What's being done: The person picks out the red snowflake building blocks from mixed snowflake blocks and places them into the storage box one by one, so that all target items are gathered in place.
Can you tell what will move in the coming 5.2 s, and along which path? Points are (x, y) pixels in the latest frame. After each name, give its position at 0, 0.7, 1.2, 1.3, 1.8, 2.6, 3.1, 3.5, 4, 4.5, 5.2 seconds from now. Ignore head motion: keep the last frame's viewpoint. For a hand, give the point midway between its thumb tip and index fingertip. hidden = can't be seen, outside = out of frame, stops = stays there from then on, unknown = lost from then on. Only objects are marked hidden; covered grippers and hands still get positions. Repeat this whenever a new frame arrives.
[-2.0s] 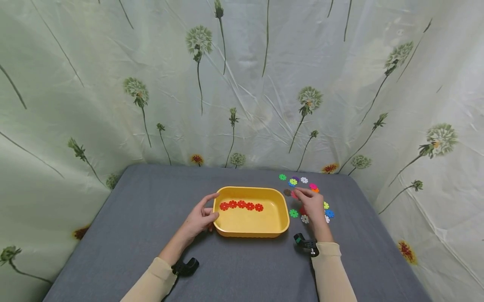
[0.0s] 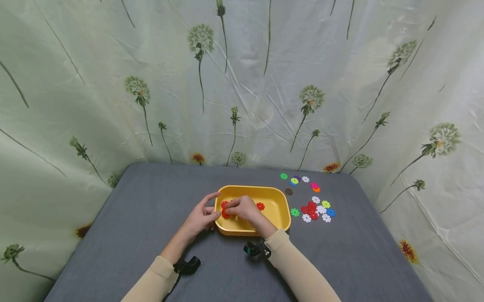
right hand: (221, 211) (222, 217) (222, 217) (222, 217) (222, 216) (222, 216) (230, 204) (260, 193) (300, 192) (306, 210) (306, 211)

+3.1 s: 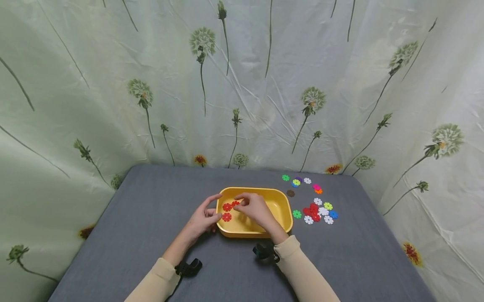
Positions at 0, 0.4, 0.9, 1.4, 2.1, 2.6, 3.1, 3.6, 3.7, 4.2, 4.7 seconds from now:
red snowflake block: (314, 207) (314, 207) (314, 207) (314, 207) (314, 209) (313, 206) (303, 196) (287, 192) (281, 192) (258, 192) (242, 199)
right hand: (232, 205) (261, 194) (302, 194) (308, 212) (308, 213) (310, 214) (304, 196) (287, 193) (282, 192) (258, 192) (242, 200)

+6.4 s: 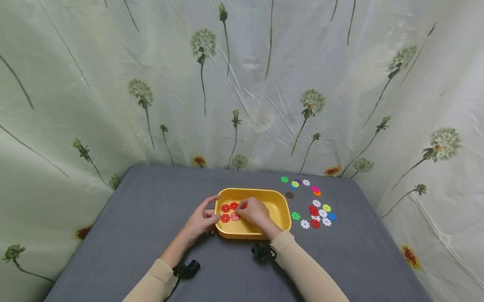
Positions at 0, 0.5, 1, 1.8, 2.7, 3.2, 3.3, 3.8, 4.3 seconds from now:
red snowflake block: (315, 212) (315, 212) (315, 212) (315, 212) (316, 213) (317, 199) (316, 196) (293, 191) (270, 189)
right hand: (234, 214) (235, 201) (284, 188) (318, 205) (316, 213) (318, 200) (316, 197) (293, 190) (270, 188)

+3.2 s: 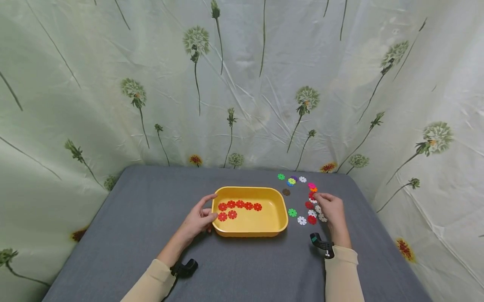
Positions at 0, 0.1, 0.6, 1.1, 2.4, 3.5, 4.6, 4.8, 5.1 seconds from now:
red snowflake block: (312, 195) (311, 193) (288, 188) (266, 186) (245, 207) (244, 215) stops
right hand: (314, 196) (312, 194) (289, 188) (266, 186) (244, 207) (244, 216) (263, 193) (279, 187) (299, 185)

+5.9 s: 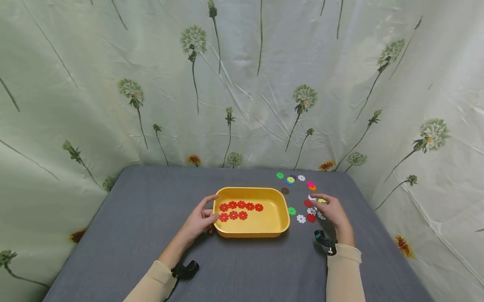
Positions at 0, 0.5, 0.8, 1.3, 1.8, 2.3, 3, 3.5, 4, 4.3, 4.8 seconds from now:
red snowflake block: (308, 203) (308, 203) (308, 203) (307, 202) (306, 201) (309, 204) (301, 193) (283, 190) (262, 196) (254, 199) (251, 209)
right hand: (310, 201) (310, 206) (309, 204) (308, 204) (307, 203) (310, 205) (302, 190) (282, 187) (261, 193) (253, 197) (248, 209)

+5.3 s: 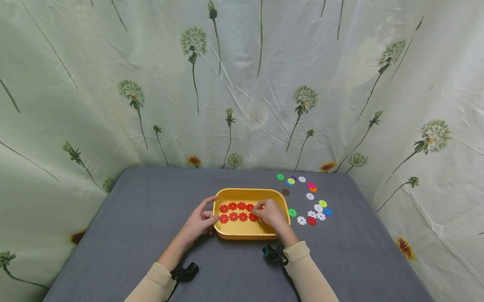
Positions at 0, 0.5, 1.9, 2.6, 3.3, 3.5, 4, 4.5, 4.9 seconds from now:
red snowflake block: (312, 221) (312, 221) (312, 221) (312, 221) (312, 223) (311, 218) (306, 200) (285, 190) (264, 195)
right hand: (250, 215) (249, 213) (309, 203) (316, 225) (313, 223) (313, 217) (307, 201) (285, 191) (264, 195)

